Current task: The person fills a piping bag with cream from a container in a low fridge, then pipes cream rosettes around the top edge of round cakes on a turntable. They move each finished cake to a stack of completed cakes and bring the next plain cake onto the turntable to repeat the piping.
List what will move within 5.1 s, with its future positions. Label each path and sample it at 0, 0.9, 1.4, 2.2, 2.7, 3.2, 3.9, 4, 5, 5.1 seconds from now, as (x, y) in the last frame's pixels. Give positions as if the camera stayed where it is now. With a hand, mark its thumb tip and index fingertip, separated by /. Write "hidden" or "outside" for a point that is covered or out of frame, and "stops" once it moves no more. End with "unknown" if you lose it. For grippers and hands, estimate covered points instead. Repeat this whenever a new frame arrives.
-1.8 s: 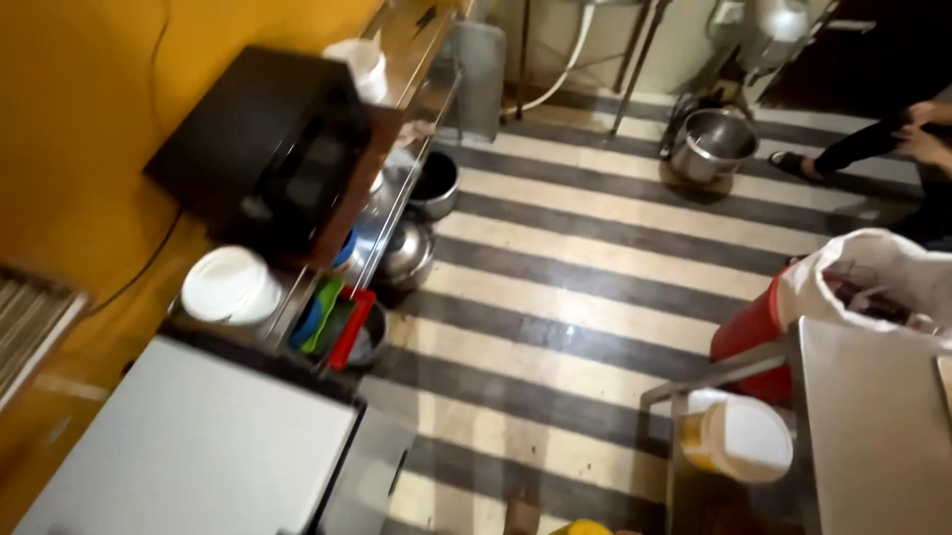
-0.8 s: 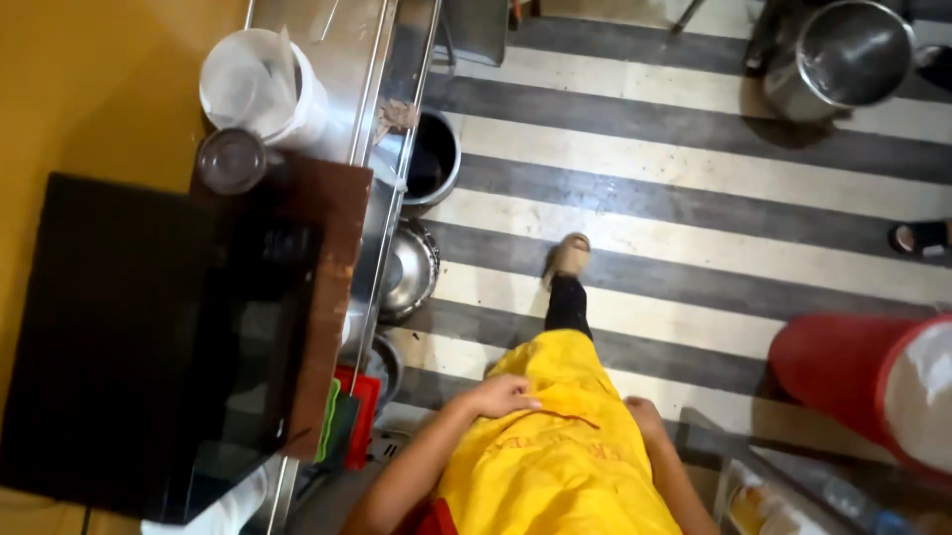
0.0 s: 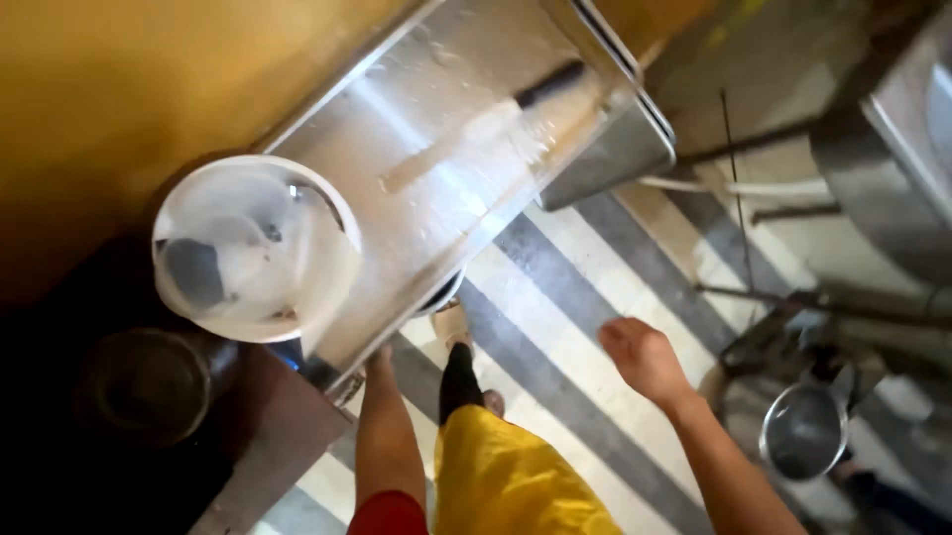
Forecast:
black-handled icing spatula: (485, 123) (506, 115) (481, 435) outside outside outside outside outside outside outside
clear plastic piping bag: hidden (391, 346) outside outside outside outside outside outside outside outside
left hand: (382, 309)/(361, 306) (380, 359)/(385, 356) outside outside outside outside outside outside outside outside
right hand: (601, 335)/(605, 328) (568, 113)/(572, 105) (529, 425)/(518, 423) outside outside outside outside outside outside outside

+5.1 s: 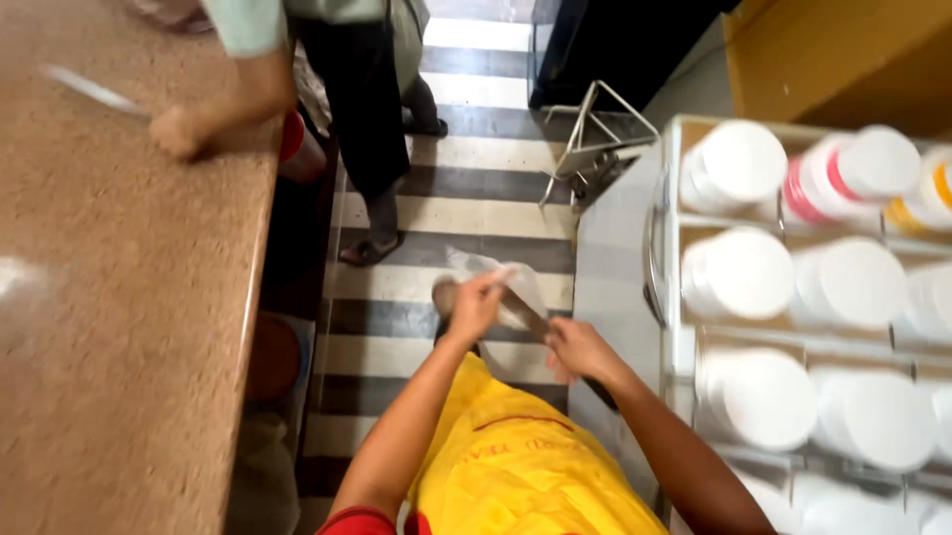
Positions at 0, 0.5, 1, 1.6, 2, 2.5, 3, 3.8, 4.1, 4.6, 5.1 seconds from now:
black-handled icing spatula: (547, 334) (537, 63) outside outside outside outside outside outside outside outside outside
clear plastic piping bag: (503, 282) (511, 48) outside outside outside outside outside outside outside outside outside
black fridge door: (544, 51) (544, 51) (544, 51) outside outside (480, 15) (484, 27) stops
left hand: (495, 282)/(499, 266) (499, 26)/(510, 17) outside outside outside outside outside outside outside outside outside
right hand: (552, 339)/(547, 334) (551, 82)/(559, 98) outside outside outside outside outside outside outside outside outside

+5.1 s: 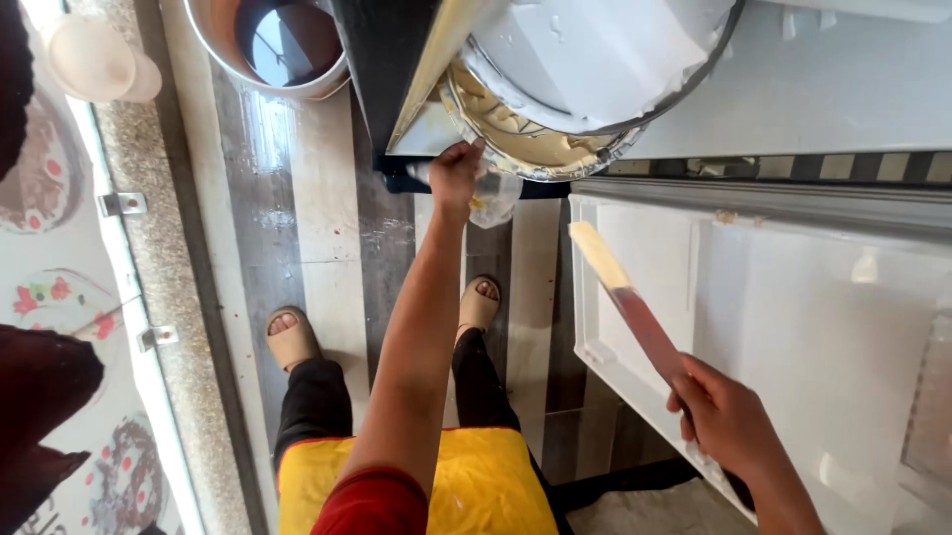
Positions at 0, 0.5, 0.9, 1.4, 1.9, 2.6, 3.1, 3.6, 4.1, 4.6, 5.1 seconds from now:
black-handled icing spatula: (654, 345) (667, 325) (663, 310) (590, 141) (622, 190) (529, 175) (547, 193) (548, 201) (582, 345) (533, 368) (628, 221)
clear plastic piping bag: (488, 196) (488, 266) (421, 174) (512, 245) (490, 240) (464, 261) (478, 247) (455, 213) (448, 269) (470, 292) (437, 255)
left hand: (481, 143)/(483, 147) (471, 197)/(479, 196) (473, 147)/(481, 154) (501, 173)/(510, 179) (482, 158)/(491, 165) (464, 168)/(476, 166) (472, 163)/(479, 166) (478, 162)/(485, 179) (452, 261)/(446, 251) (455, 297)/(473, 290) (463, 227)/(460, 235)
right hand: (668, 375)/(660, 362) (683, 361)/(681, 338) (676, 337)/(671, 315) (609, 171)/(602, 150) (646, 231)/(645, 206) (540, 231)/(541, 206) (569, 225)/(562, 199) (562, 214)/(556, 201) (607, 363)/(591, 371) (529, 363)/(524, 379) (659, 273)/(649, 253)

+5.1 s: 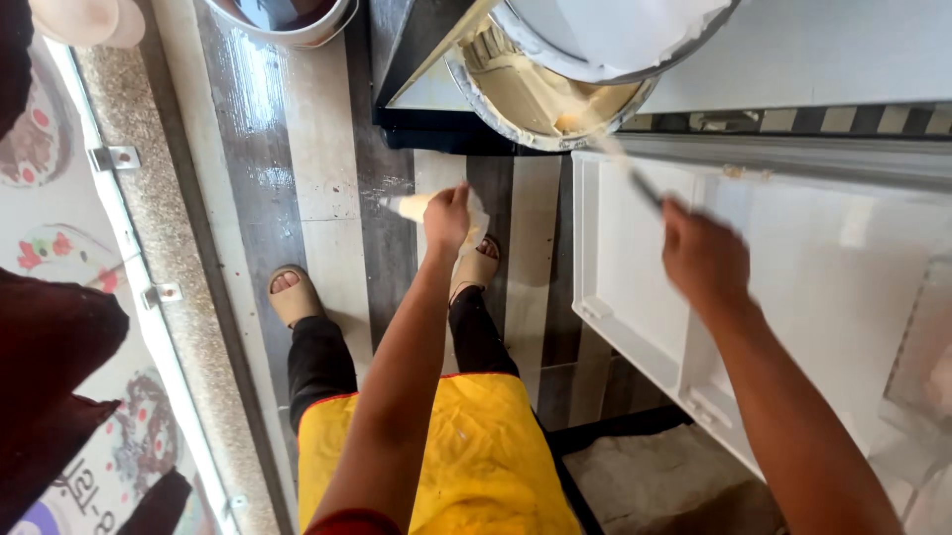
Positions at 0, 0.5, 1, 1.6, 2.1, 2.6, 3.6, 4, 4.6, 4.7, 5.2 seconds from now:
black-handled icing spatula: (632, 175) (570, 157) (600, 381) (474, 456) outside outside outside stops
clear plastic piping bag: (437, 213) (511, 179) (434, 259) (479, 373) (504, 427) (614, 532) outside outside outside outside outside
left hand: (464, 183)/(460, 191) (511, 139)/(518, 147) (443, 248)/(450, 245) (466, 393)/(485, 388) (496, 476)/(495, 468) (596, 533)/(593, 529) outside outside outside outside outside
right hand: (663, 226)/(654, 207) (589, 182)/(582, 164) (638, 411)/(620, 402) (490, 448)/(480, 452) outside outside outside outside outside outside outside/(690, 490)

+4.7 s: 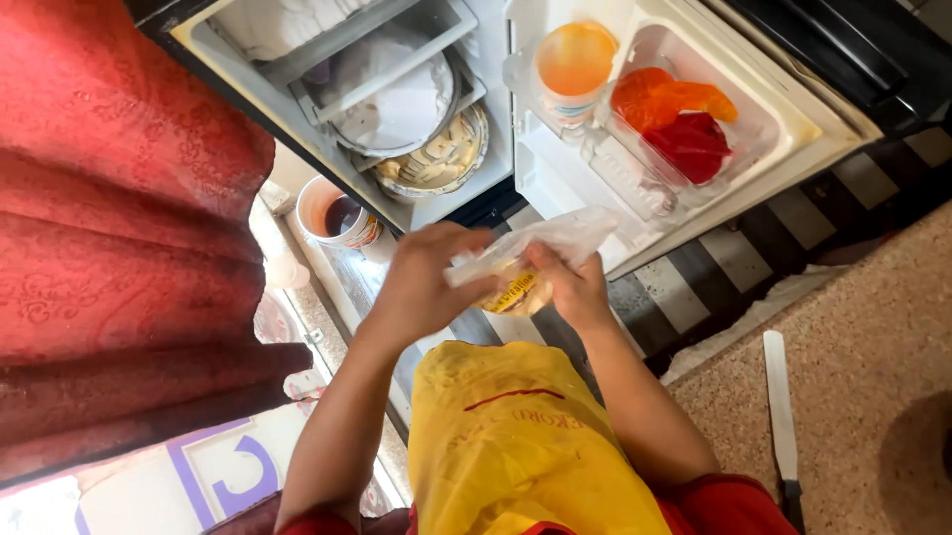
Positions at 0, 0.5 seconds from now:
clear plastic piping bag: (528, 267) (515, 251)
left hand: (496, 272)/(483, 247) (498, 208)/(493, 209)

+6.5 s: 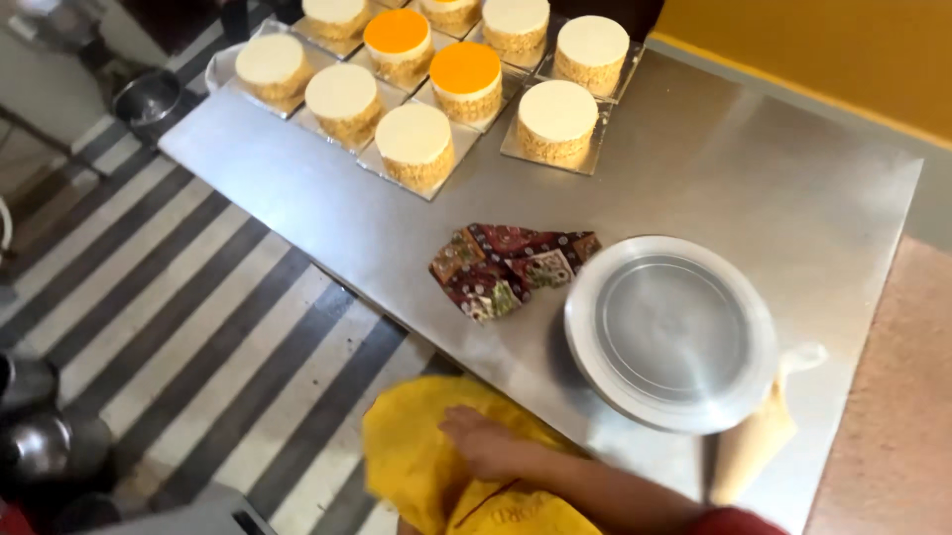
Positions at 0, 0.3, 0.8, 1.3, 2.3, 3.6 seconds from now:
round cream cake on square board: (556, 126) (556, 126) (556, 126) (557, 148) outside outside
left hand: (432, 501)/(408, 506) (402, 397)/(380, 397) (433, 253)/(442, 256) (509, 180)/(504, 180) (550, 399)/(589, 385) outside
right hand: (457, 451)/(442, 433) (408, 438)/(390, 393) (568, 225)/(570, 213) (603, 210)/(625, 208) outside outside

